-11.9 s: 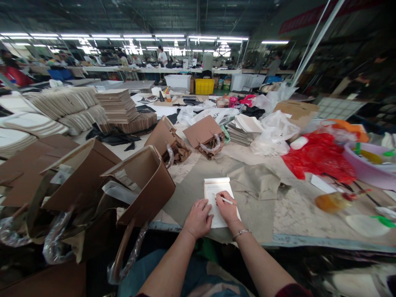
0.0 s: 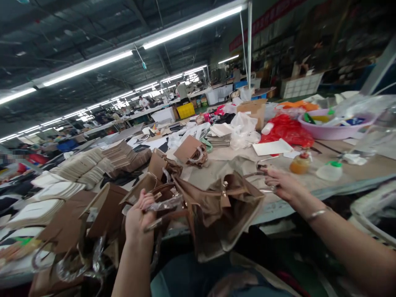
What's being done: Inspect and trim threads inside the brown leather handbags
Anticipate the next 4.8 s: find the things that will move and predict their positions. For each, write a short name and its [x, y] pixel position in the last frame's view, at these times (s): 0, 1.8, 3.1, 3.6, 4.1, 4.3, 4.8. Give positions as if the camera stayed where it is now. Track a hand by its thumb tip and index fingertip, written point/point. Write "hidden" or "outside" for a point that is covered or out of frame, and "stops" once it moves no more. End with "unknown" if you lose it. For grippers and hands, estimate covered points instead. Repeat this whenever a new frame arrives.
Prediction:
brown leather handbag: [217, 210] [201, 206] [201, 186] [200, 184] [198, 182] stops
left hand: [142, 202]/[135, 200] [189, 199]/[184, 192] [194, 184]/[194, 177] [193, 177]/[193, 176] stops
right hand: [270, 177]/[267, 171] [237, 267]/[226, 270] [206, 171]/[207, 174] [203, 168]/[207, 171] [201, 164]/[205, 168] stops

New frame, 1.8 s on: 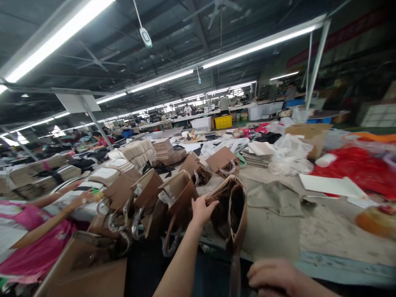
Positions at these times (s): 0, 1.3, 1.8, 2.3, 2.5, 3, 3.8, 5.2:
brown leather handbag: [228, 213] [232, 193] [231, 191] [229, 189] [229, 188] [228, 188] [230, 188] [232, 187]
left hand: [217, 202]/[214, 194] [225, 190]/[225, 183] [225, 182]/[225, 182] [223, 181]/[223, 181] [222, 181]/[223, 181] [222, 180]/[224, 181] [225, 180]/[227, 181] [228, 181]/[232, 176]
right hand: [263, 281]/[250, 278] [240, 181]/[240, 183] [237, 177]/[240, 181] [236, 173]/[239, 178] [235, 172]/[239, 177] [235, 173]/[239, 177] [236, 173]/[240, 177] [239, 172]/[242, 175]

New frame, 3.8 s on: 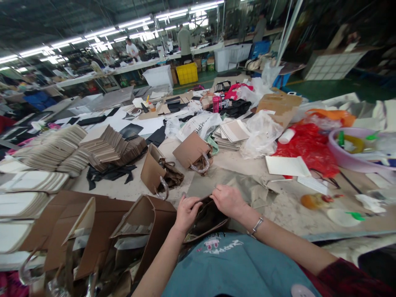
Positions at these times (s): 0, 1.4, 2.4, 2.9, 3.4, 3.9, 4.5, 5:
brown leather handbag: [207, 218] [209, 216] [211, 216] [213, 216] [214, 209] stops
left hand: [200, 203]/[202, 202] [204, 206]/[208, 194] [211, 198]/[213, 191] [214, 192]/[214, 196] [213, 189]/[211, 194] [214, 190]/[212, 195] [214, 190]/[212, 195] [217, 194]/[219, 187]
right hand: [213, 195]/[217, 198] [216, 192]/[219, 194] [222, 189]/[224, 192] [222, 192]/[224, 193] [228, 187]/[228, 181] [223, 188]/[225, 188] [223, 185]/[226, 187] [224, 186]/[226, 184]

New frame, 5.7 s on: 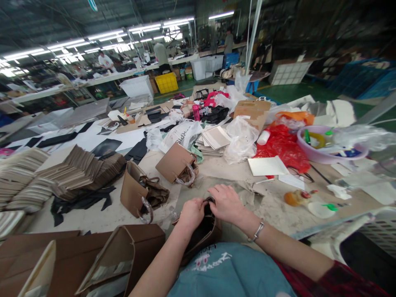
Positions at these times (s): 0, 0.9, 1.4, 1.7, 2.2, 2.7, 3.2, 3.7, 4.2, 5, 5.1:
brown leather handbag: [203, 229] [201, 229] [201, 228] [203, 228] [204, 229] [205, 225] [204, 225] [203, 225] [204, 225] [197, 206] [201, 203]
left hand: [205, 203]/[205, 207] [203, 202]/[207, 200] [205, 203]/[206, 206] [205, 202]/[205, 208] [206, 204]/[210, 198] [210, 200]/[212, 197] [210, 199]/[211, 201] [211, 201]/[216, 198] [210, 197]/[213, 200] [182, 190]/[182, 194] [180, 189]/[180, 193]
right hand: [213, 201]/[210, 194] [209, 201]/[212, 204] [211, 198]/[213, 201] [212, 198]/[214, 197] [210, 200]/[209, 189] [223, 207]/[220, 198] [222, 211]/[219, 202] [224, 213]/[221, 204] [223, 215]/[219, 205] [232, 218]/[225, 209] [231, 217]/[223, 203]

